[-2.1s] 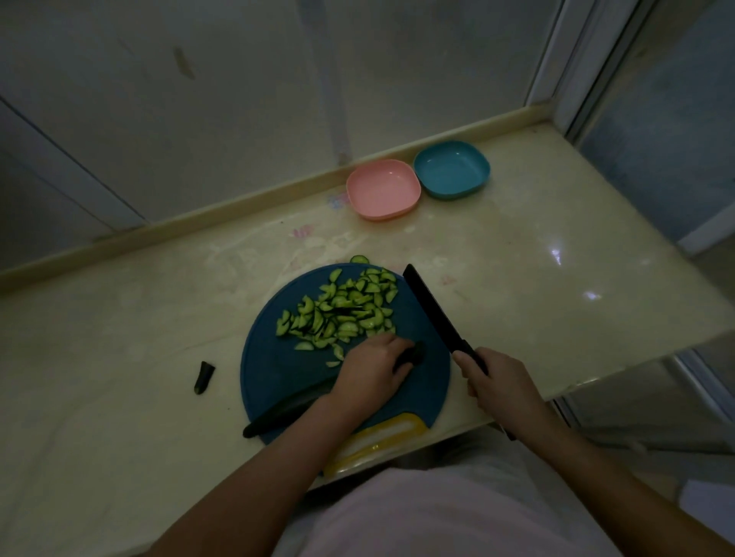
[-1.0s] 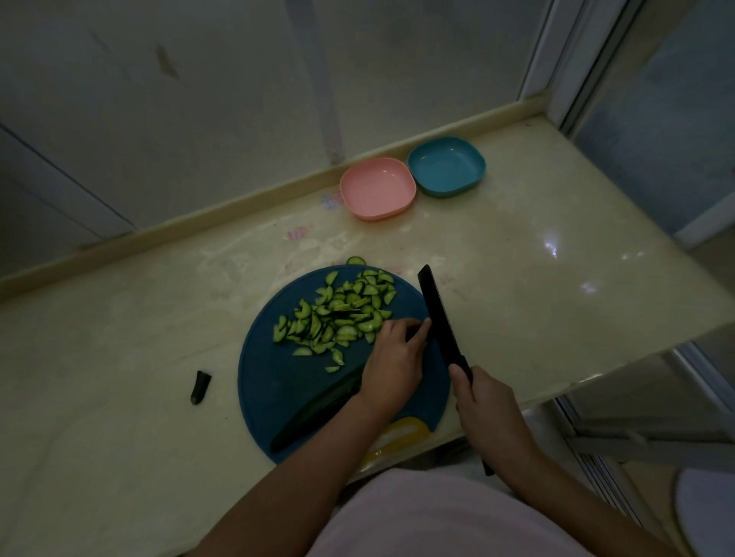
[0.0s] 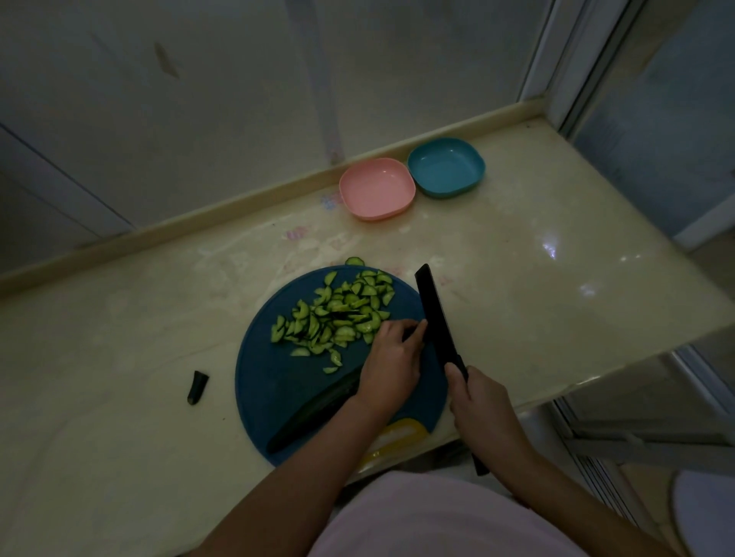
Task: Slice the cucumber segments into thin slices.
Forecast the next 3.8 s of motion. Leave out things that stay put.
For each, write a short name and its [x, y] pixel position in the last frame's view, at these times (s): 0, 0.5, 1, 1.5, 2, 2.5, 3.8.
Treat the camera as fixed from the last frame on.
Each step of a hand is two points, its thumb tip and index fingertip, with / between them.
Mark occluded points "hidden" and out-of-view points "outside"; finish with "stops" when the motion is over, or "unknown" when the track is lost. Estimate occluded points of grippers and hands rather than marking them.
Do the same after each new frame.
black kitchen knife: [441, 328] [434, 329] [432, 328] [426, 328] stops
right hand: [448, 362]/[450, 394] [441, 359]/[443, 391] [440, 360]/[442, 392] [433, 359]/[436, 385] [436, 362]/[438, 396] [432, 359]/[433, 387] [432, 365]/[434, 398]

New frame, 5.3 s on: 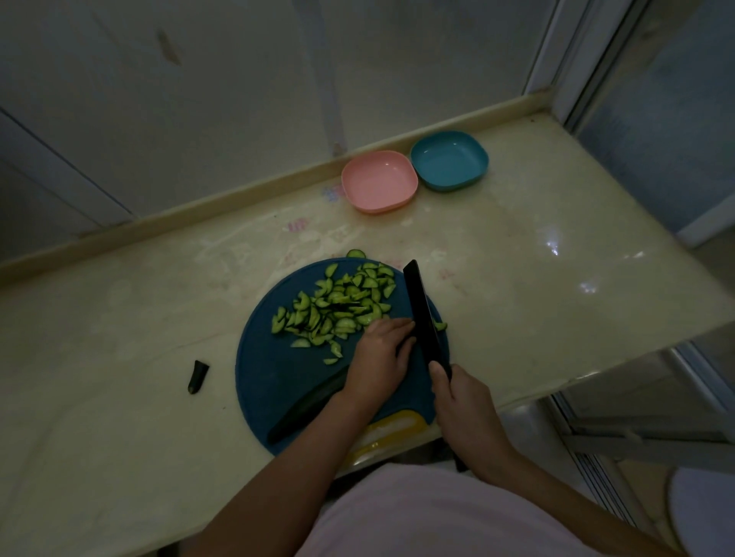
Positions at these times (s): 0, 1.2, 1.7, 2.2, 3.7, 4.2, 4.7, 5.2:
black kitchen knife: [426, 326] [420, 328] [421, 329] [418, 329] [388, 312] [428, 280] [449, 243] [458, 245]
long dark green cucumber halves: [333, 386] [329, 387] [328, 388] [327, 389] [358, 372] stops
left hand: [412, 340]/[411, 326] [407, 337]/[408, 329] [406, 335]/[407, 330] [403, 335]/[404, 334] [372, 331]/[345, 281] [327, 304]/[315, 291] [448, 355]/[449, 303] [445, 352]/[450, 330]
right hand: [433, 359]/[435, 393] [428, 361]/[426, 392] [427, 363]/[425, 395] [424, 364]/[423, 392] [428, 354]/[436, 330] [461, 301]/[481, 302] [475, 270]/[493, 280] [480, 271]/[498, 282]

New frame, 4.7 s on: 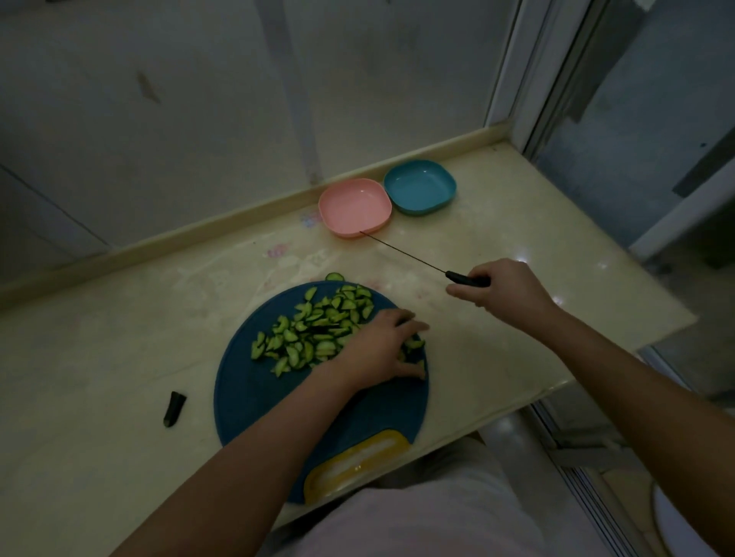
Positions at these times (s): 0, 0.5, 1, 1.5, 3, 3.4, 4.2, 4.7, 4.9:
black kitchen knife: [423, 262] [431, 264] [435, 268] [426, 302] [416, 336] stops
small bunch of cucumber slices: [412, 348] [414, 349] [368, 286] [373, 274] stops
left hand: [427, 370]/[426, 320] [425, 367]/[428, 345] [374, 309]/[378, 306] [403, 332]/[389, 316] [397, 349]/[398, 326] [397, 349]/[396, 329] [396, 349]/[396, 331] stops
right hand: [447, 286]/[465, 295] [452, 288]/[470, 297] [455, 293]/[471, 306] [448, 326]/[464, 346] [427, 367]/[439, 390] stops

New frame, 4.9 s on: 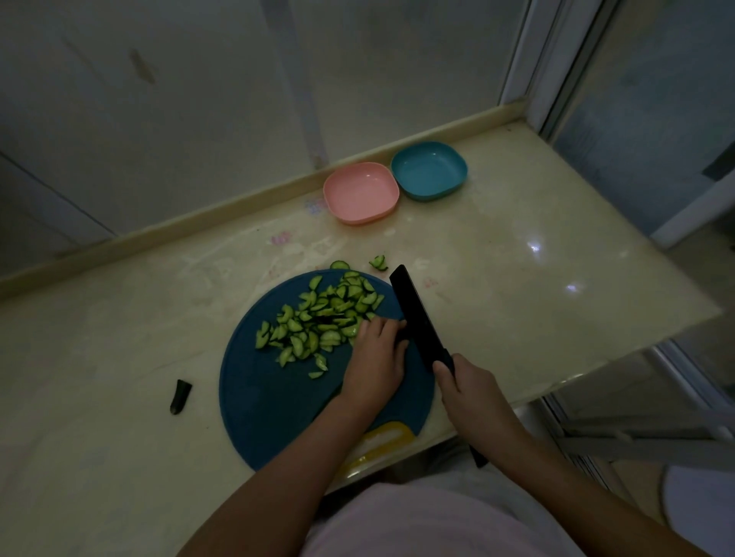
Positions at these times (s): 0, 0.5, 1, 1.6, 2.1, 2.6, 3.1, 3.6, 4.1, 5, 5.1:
long dark green cucumber halves: [336, 394] [337, 394] [336, 395] [396, 341] [396, 341] [393, 342] [392, 344] [392, 344] [391, 351] [329, 400] [329, 400]
left hand: [402, 341]/[399, 326] [402, 341]/[399, 327] [403, 339]/[398, 330] [394, 343]/[400, 322] [394, 346]/[399, 326] [394, 346]/[397, 332] [391, 347]/[399, 325] [391, 349]/[396, 331] [393, 355]/[398, 329] [391, 366]/[398, 336] [393, 365]/[398, 335]
right hand: [435, 359]/[441, 384] [426, 356]/[432, 380] [433, 360]/[440, 385] [425, 357]/[430, 379] [424, 353]/[429, 376] [427, 364]/[436, 391] [421, 361]/[426, 384] [427, 368]/[432, 396] [417, 366]/[418, 391] [430, 367]/[433, 397] [429, 367]/[434, 397]

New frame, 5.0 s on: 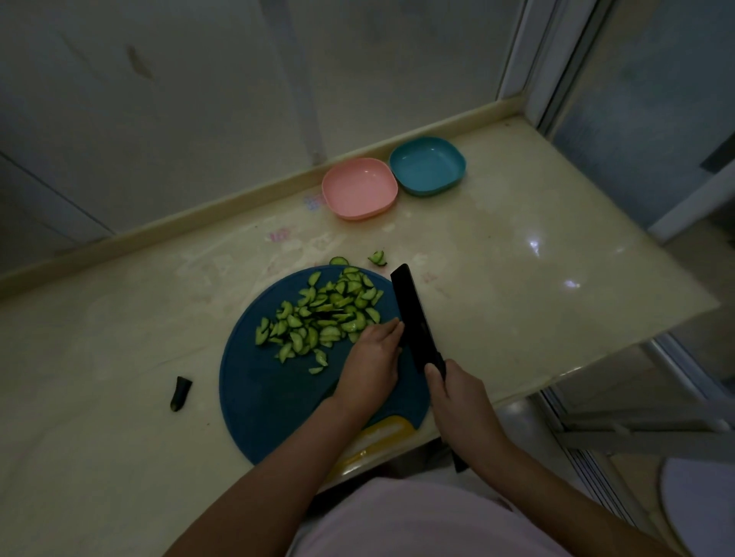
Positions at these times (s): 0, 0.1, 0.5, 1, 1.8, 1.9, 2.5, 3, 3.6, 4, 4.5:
black kitchen knife: [418, 327] [418, 327] [407, 322] [415, 328] [406, 324] [408, 327] [410, 328] [405, 327] [370, 328] [372, 329] [439, 273]
long dark green cucumber halves: [330, 395] [330, 395] [395, 344] [393, 345] [387, 348] [387, 345] [387, 345] [386, 350] [348, 389] stops
left hand: [392, 361]/[398, 330] [393, 360]/[398, 330] [394, 348]/[399, 319] [395, 349]/[396, 326] [391, 347]/[395, 325] [389, 346]/[394, 327] [390, 345]/[393, 328] [388, 352]/[393, 334] [382, 369]/[376, 284] [358, 350]/[323, 297] [389, 331]/[377, 300]
right hand: [430, 361]/[434, 390] [429, 361]/[434, 391] [418, 352]/[420, 372] [428, 359]/[429, 388] [415, 353]/[418, 381] [417, 357]/[420, 385] [422, 360]/[423, 390] [412, 357]/[413, 385] [427, 369]/[420, 344] [433, 377]/[433, 350] [469, 304]/[474, 307]

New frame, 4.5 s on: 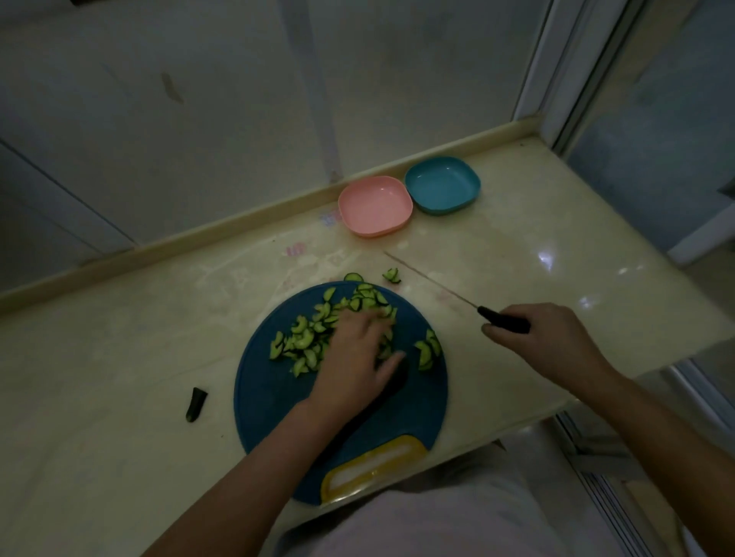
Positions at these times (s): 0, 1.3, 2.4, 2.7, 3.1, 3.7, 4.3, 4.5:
black kitchen knife: [454, 294] [458, 340] [439, 346] stops
long dark green cucumber halves: [370, 404] [377, 382] [408, 358] stops
left hand: [403, 350]/[391, 319] [381, 399]/[369, 378] [413, 374]/[413, 337] [412, 378]/[413, 338] [410, 379]/[411, 339] [414, 373]/[413, 341] stops
right hand: [484, 326]/[488, 330] [469, 376]/[474, 393] [450, 375]/[459, 397] [455, 376]/[462, 397] [454, 377]/[461, 398] [447, 375]/[456, 398] [452, 382]/[463, 408] [454, 384]/[463, 408]

